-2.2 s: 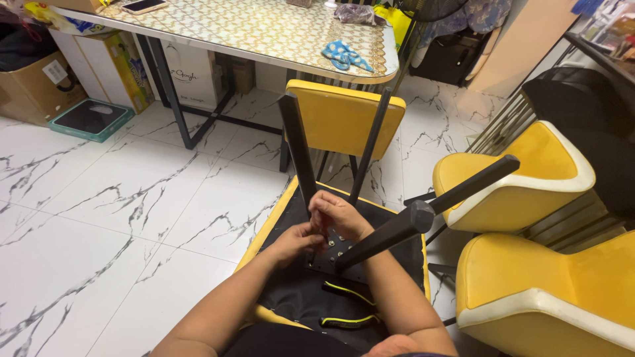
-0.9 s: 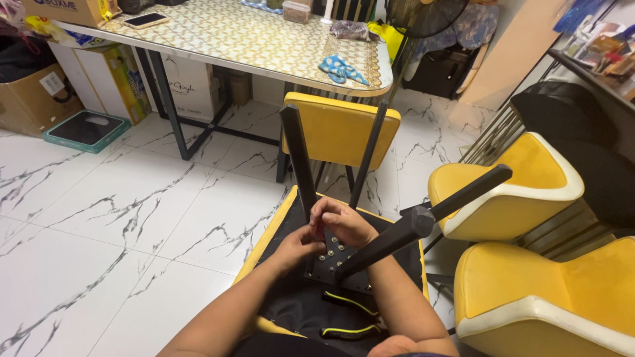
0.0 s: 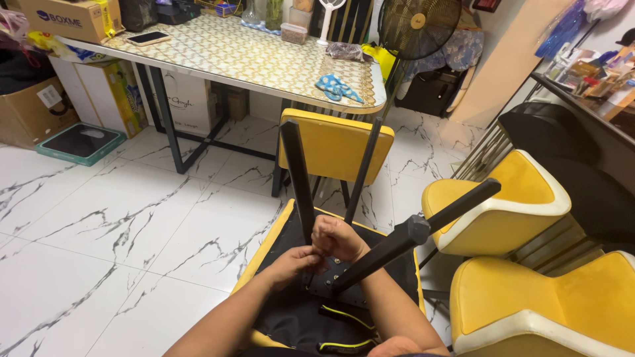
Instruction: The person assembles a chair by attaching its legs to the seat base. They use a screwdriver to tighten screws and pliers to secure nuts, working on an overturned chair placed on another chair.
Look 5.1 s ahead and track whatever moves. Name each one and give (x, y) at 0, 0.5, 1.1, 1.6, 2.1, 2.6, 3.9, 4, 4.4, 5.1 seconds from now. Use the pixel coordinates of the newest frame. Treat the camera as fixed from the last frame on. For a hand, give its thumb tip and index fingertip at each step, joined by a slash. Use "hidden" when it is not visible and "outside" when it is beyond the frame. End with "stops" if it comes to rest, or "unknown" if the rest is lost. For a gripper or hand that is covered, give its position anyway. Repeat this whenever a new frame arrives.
left hand: (317, 258)/(325, 258) (319, 263)/(327, 260) (316, 258)/(327, 257) (316, 262)/(324, 258) (316, 261)/(323, 260) (318, 266)/(324, 263) (318, 262)/(314, 256) (320, 266)/(317, 257) (318, 264)/(320, 245) (320, 270)/(325, 261)

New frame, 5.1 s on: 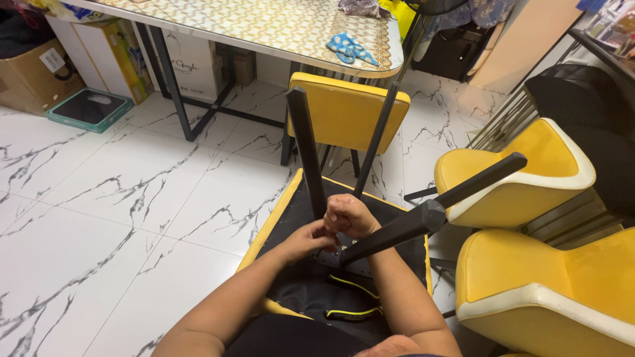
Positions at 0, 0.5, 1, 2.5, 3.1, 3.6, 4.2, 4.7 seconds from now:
red-handled screwdriver: (331, 230) (332, 229) (331, 224) (333, 226) (334, 232) (330, 224) (357, 215) (361, 199)
left hand: (331, 242)/(336, 233) (330, 238)/(332, 230) (330, 234)/(330, 225) (334, 240)/(332, 230) (334, 242)/(334, 234) (332, 237)/(331, 227) (321, 263)/(327, 253) (309, 212)/(311, 208)
right hand: (333, 203)/(336, 216) (333, 200)/(340, 212) (336, 198)/(337, 208) (343, 205)/(338, 211) (344, 204)/(344, 212) (342, 209)/(335, 211) (379, 186)/(373, 197) (369, 173)/(368, 181)

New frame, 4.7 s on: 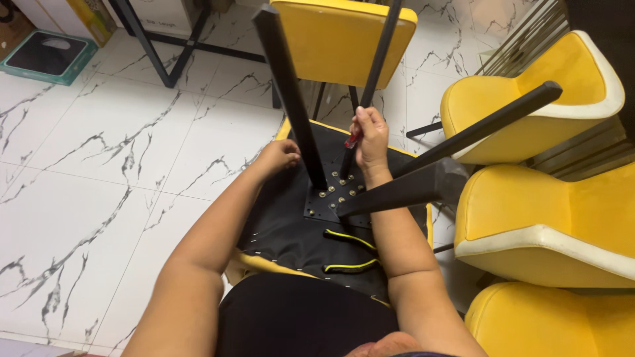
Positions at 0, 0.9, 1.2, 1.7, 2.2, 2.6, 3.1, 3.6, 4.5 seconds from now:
red-handled screwdriver: (352, 141) (344, 135) (341, 134) (339, 132) (338, 132) (334, 132) (323, 130) (320, 122) (322, 119)
left hand: (298, 157)/(300, 153) (321, 154)/(318, 149) (318, 154)/(315, 153) (320, 154)/(317, 150) (322, 154)/(318, 151) (326, 150)/(327, 142) (327, 137)/(329, 134) (328, 133)/(329, 128) (327, 132)/(329, 127)
right hand: (361, 109)/(360, 120) (344, 103)/(345, 116) (343, 103)/(344, 116) (338, 101)/(341, 113) (334, 101)/(337, 113) (324, 99)/(328, 110) (323, 94)/(327, 112) (315, 85)/(319, 100) (321, 87)/(325, 97)

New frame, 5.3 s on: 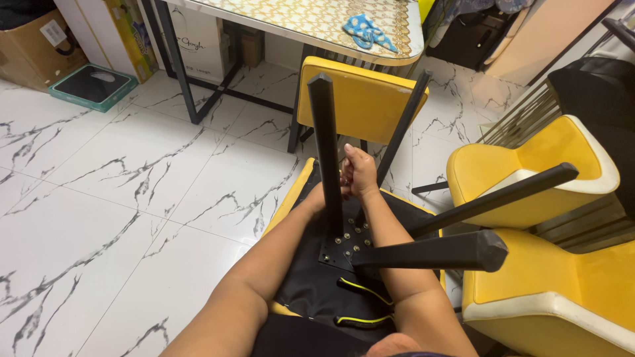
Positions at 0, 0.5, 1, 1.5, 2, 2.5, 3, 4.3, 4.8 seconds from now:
right hand: (349, 146)/(352, 163) (352, 148)/(354, 159) (336, 153)/(338, 156) (340, 148)/(339, 154) (349, 146)/(349, 158) (348, 142)/(348, 156) (347, 148)/(348, 162) (346, 147)/(345, 162) (343, 151)/(342, 165)

